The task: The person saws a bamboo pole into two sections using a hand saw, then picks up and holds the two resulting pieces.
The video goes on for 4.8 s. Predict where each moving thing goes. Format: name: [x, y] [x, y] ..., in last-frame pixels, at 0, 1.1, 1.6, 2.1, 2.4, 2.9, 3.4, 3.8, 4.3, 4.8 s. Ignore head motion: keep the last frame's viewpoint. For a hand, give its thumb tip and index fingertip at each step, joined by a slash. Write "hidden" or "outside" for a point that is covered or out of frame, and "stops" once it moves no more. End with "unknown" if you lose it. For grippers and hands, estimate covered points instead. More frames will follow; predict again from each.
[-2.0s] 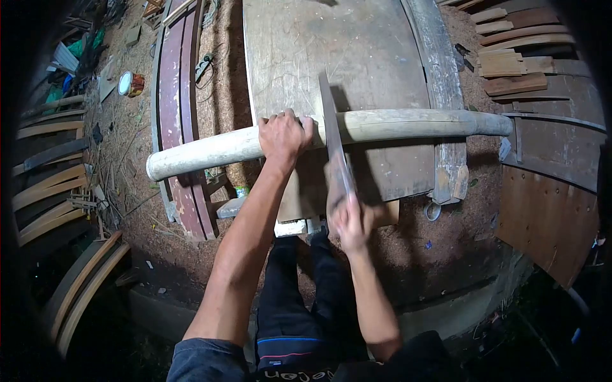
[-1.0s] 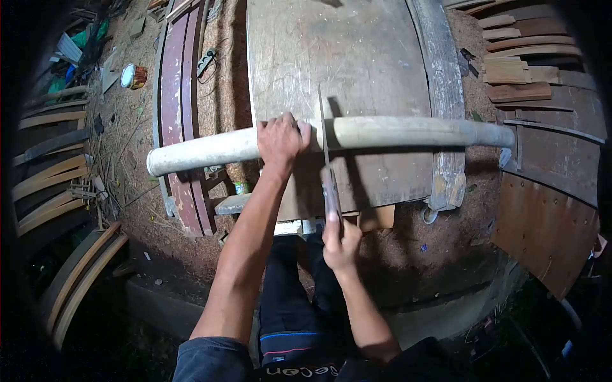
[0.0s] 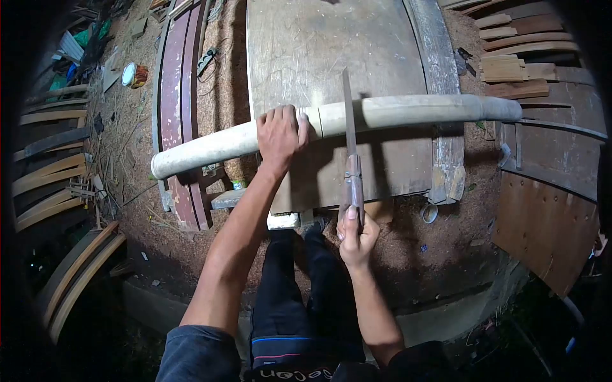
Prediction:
hand saw with brown handle: [351, 148] [332, 174] [335, 187] [333, 174] [329, 170] [326, 172] [424, 109] [396, 76] [383, 57] [375, 46]
shorter bamboo pole section: [232, 141] [239, 163] [239, 161] [240, 163] [240, 168] [238, 165] [236, 168] [235, 160] [233, 151] [229, 150]
longer bamboo pole section: [423, 109] [424, 160] [420, 163] [423, 163] [428, 168] [431, 165] [432, 165] [431, 144] [433, 121] [431, 108]
left hand: [303, 117]/[292, 111] [314, 175]/[297, 143] [313, 176]/[295, 146] [313, 173]/[297, 143] [310, 178]/[297, 146] [294, 173]/[286, 139] [291, 171]/[287, 142] [309, 167]/[285, 137] [284, 157]/[261, 131] [284, 156]/[257, 139]
right hand: [350, 210]/[344, 227] [335, 217]/[331, 235] [343, 237]/[335, 253] [335, 214]/[328, 229] [327, 222]/[325, 231] [320, 221]/[318, 228] [386, 159]/[395, 170] [364, 136]/[377, 150] [364, 103]/[374, 113] [362, 97]/[370, 103]

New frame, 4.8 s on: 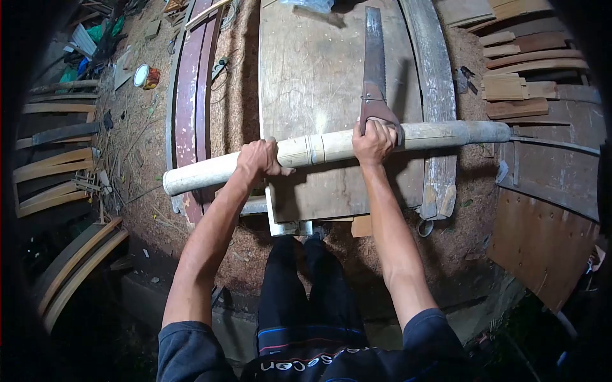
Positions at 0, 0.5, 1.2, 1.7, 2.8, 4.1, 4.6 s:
hand saw with brown handle: [375, 76] [362, 59] [356, 55] [340, 89] [391, 186] [450, 301] [472, 380]
shorter bamboo pole section: [241, 164] [239, 174] [291, 212] [292, 217] [304, 214] [300, 254] [449, 378]
longer bamboo pole section: [421, 136] [414, 122] [414, 117] [420, 127] stops
left hand: [289, 172]/[266, 155] [297, 167]/[265, 157] [303, 192]/[277, 189] [310, 200]/[299, 179] [330, 185]/[334, 178] [167, 192]/[207, 155] outside/[470, 365]
right hand: [360, 123]/[367, 128] [352, 107]/[360, 111] [348, 97]/[358, 100] [348, 129]/[358, 129] [346, 203]/[362, 195] [417, 301]/[407, 298] [468, 375]/[468, 368]

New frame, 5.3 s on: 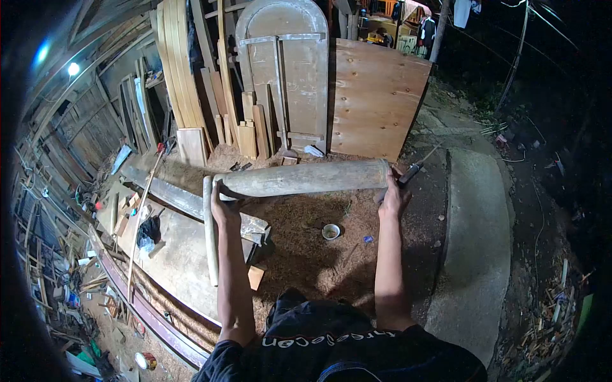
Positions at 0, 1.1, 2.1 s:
hand saw with brown handle: [411, 172] [333, 85] [268, 84]
shorter bamboo pole section: [302, 179] [277, 104] [244, 108]
left hand: [216, 185]/[222, 180] [219, 134]/[222, 134] [222, 140]/[219, 141]
right hand: [389, 172]/[392, 167] [326, 80]/[326, 81] [262, 81]/[261, 84]

